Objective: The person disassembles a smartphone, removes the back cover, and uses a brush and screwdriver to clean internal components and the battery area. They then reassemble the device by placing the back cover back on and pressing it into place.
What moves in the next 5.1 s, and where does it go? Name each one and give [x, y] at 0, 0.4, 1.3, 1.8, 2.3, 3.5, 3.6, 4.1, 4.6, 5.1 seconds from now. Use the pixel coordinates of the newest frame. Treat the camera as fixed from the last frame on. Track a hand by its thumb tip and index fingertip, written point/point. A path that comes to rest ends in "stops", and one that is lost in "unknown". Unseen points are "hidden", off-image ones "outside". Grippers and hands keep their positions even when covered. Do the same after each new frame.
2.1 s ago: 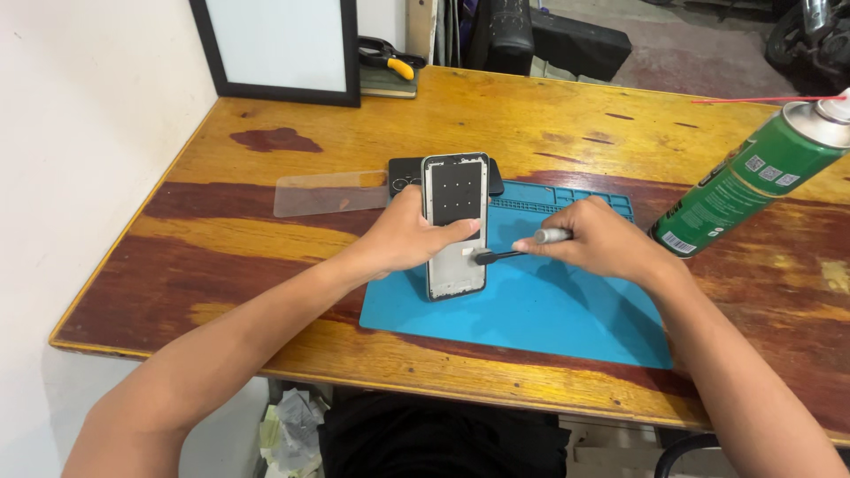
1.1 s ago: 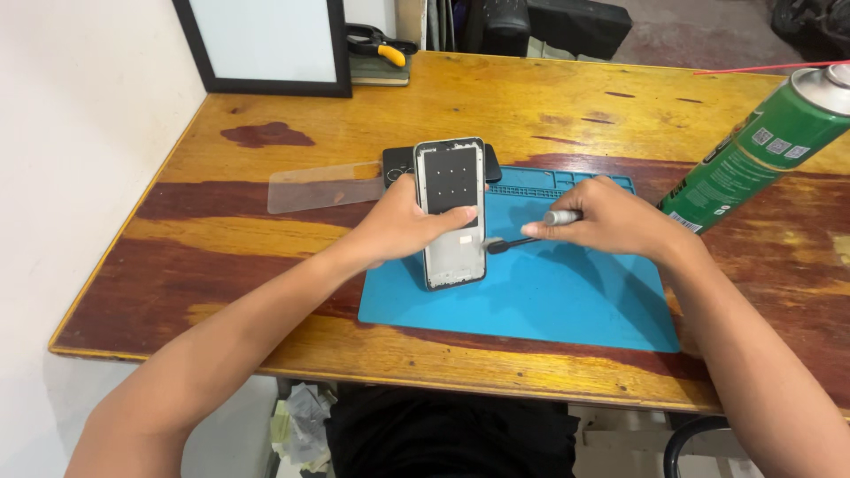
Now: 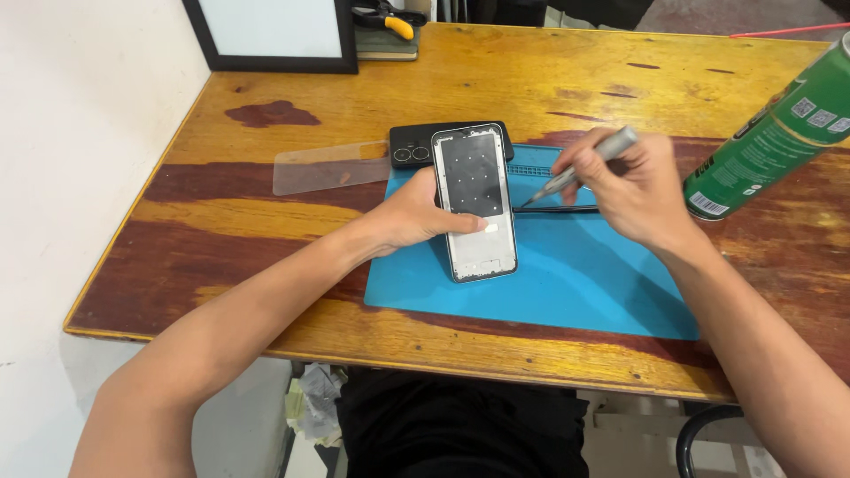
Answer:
silver precision screwdriver: [584, 163] [549, 190] [546, 193] stops
right hand: [569, 151]/[559, 168] [536, 187]/[529, 195] [528, 197]/[523, 201] [528, 199]/[524, 204] [528, 200]/[524, 203] [526, 205]/[523, 208] stops

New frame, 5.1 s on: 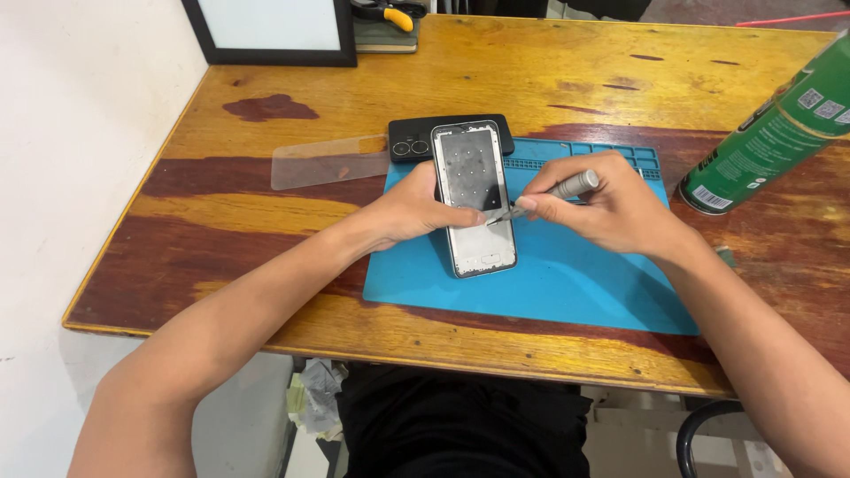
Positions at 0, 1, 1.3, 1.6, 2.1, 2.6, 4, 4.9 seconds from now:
silver precision screwdriver: [549, 194] [548, 195] [549, 194] [549, 194] [536, 199] [527, 206] [515, 213] [559, 174]
left hand: [481, 220]/[488, 182] [481, 222]/[488, 188] [482, 221]/[488, 184] [482, 220]/[486, 184] [479, 225]/[488, 181] [480, 229]/[491, 194] [482, 236]/[490, 207] [487, 207]/[490, 183]
right hand: [528, 205]/[527, 207] [528, 207]/[525, 207] [526, 207]/[525, 207] [527, 205]/[526, 204] [508, 220]/[515, 208] [495, 233]/[489, 214] [497, 235]/[479, 207] [560, 186]/[564, 168]

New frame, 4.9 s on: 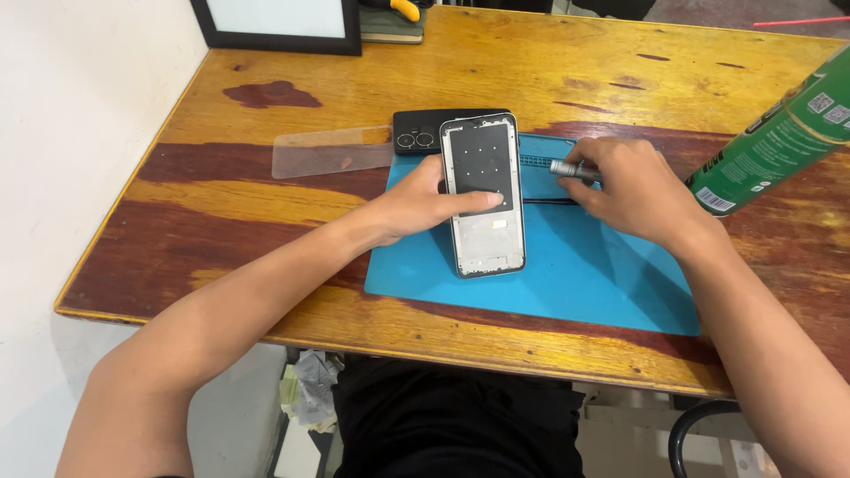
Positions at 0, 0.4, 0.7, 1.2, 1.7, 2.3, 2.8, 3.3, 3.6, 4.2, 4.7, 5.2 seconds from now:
opened smartphone body: [483, 195] [483, 196] [483, 199] [471, 196] [465, 204] [465, 274] [468, 274] [491, 255] stops
small black brush: [555, 202] [555, 202] [555, 202] [549, 202] [557, 138] [559, 252] [527, 244] [514, 189] [506, 235] [471, 246] [495, 250] [502, 246]
left hand: [494, 202]/[497, 178] [498, 197]/[501, 178] [480, 164]/[509, 154] [470, 136]/[472, 109] [443, 130]/[437, 168] [401, 312]/[356, 262] [394, 304]/[410, 223] [443, 290]/[431, 213] [402, 281]/[447, 212] [409, 281]/[449, 214] stops
right hand: [567, 184]/[571, 166] [558, 181]/[560, 162] [562, 180]/[563, 167] [554, 221]/[549, 193] [569, 156]/[568, 141] [567, 252]/[586, 253] [537, 248]/[558, 248] [532, 201]/[527, 184] [549, 248]/[510, 229] [509, 261]/[475, 240] [525, 265]/[495, 250] [527, 258]/[502, 246]

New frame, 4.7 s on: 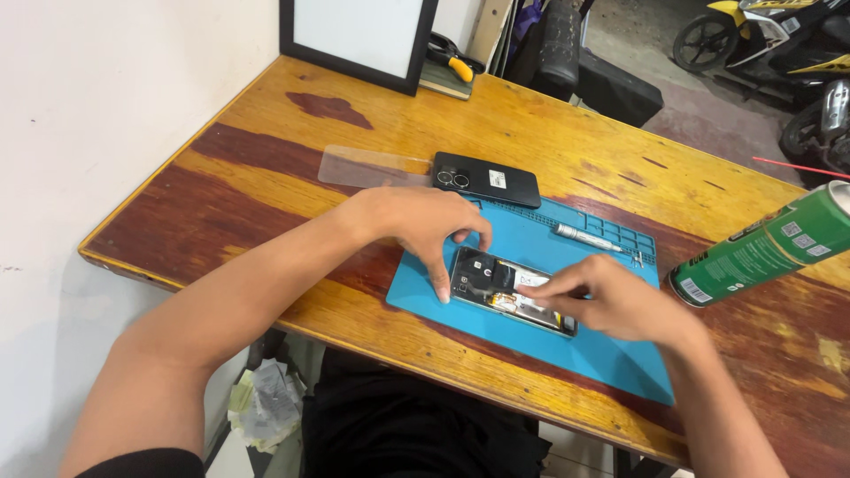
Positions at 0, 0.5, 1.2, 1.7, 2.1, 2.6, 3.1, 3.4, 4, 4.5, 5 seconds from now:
opened smartphone body: [513, 292] [514, 294] [514, 292] [514, 293] [511, 293] [514, 292] [512, 291] [515, 290] [517, 288] [501, 289] [489, 281]
small black brush: [515, 291] [523, 288] [525, 293] [511, 279] [505, 283] [520, 295] [511, 291] [537, 296] [510, 294] [488, 285] [494, 284]
right hand: [541, 310]/[515, 291] [545, 304]/[522, 288] [543, 309]/[523, 295] [535, 300]/[516, 284] [533, 302]/[512, 284] [540, 314]/[516, 292] [534, 311]/[513, 292] [560, 310]/[533, 293] [530, 309]/[515, 297] [512, 302]/[498, 291] [506, 311]/[503, 287]

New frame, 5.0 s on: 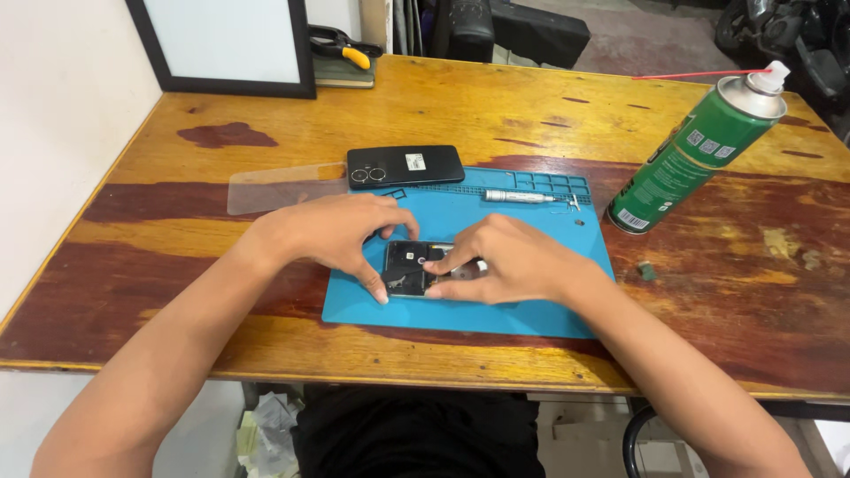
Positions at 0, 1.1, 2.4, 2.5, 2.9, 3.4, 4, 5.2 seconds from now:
opened smartphone body: [425, 270] [454, 271] [445, 273] [451, 272] [445, 274] [450, 279] [451, 278] [442, 282]
small black brush: [428, 272] [470, 229] [432, 275] [443, 247] [435, 259] [444, 244] [431, 250] [471, 278]
left hand: [378, 304]/[411, 240] [378, 304]/[410, 240] [374, 302]/[407, 240] [374, 302]/[405, 239] [369, 305]/[400, 238] [373, 311]/[383, 235] [394, 323]/[415, 240] [393, 323]/[393, 252]
right hand: [443, 297]/[439, 273] [491, 200]/[521, 213] [450, 236]/[485, 251] [456, 216]/[492, 233] [446, 232]/[475, 240] [452, 219]/[480, 233] [437, 227]/[476, 240] [483, 255]/[511, 254]

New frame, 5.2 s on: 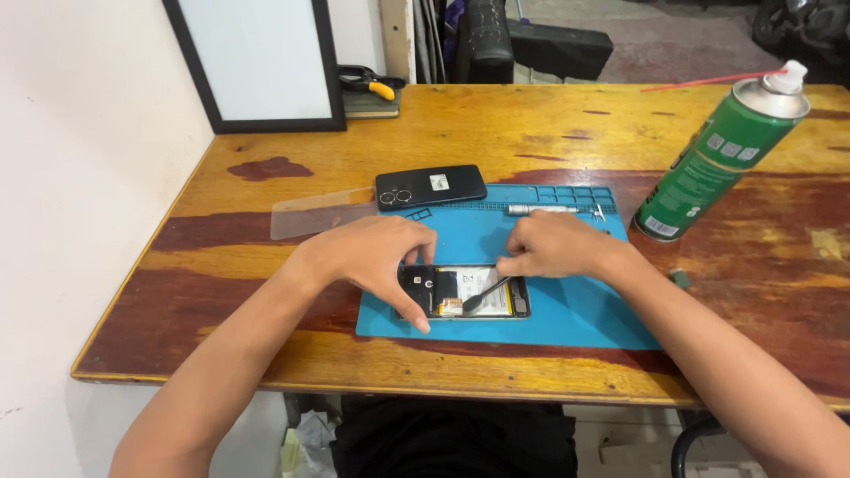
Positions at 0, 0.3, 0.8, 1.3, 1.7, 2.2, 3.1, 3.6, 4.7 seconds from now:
opened smartphone body: [462, 292] [463, 290] [459, 291] [458, 300] [456, 298] [456, 294] [459, 290] [460, 291] [484, 290]
small black brush: [493, 288] [521, 277] [492, 293] [450, 296] [451, 292] [480, 271] [522, 241] [529, 243] [509, 217]
left hand: [416, 332]/[415, 266] [418, 329]/[416, 265] [445, 279]/[417, 263] [443, 280]/[421, 262] [441, 280]/[420, 262] [442, 280]/[419, 262] [444, 325]/[451, 268] [443, 335]/[455, 270] [478, 268]/[470, 264]
right hand: [503, 266]/[532, 264] [531, 254]/[549, 253] [504, 265]/[535, 267] [460, 271]/[496, 275] [456, 262]/[497, 270] [489, 242]/[525, 248] [524, 222]/[554, 221] [540, 227]/[567, 218] [514, 189]/[544, 249]

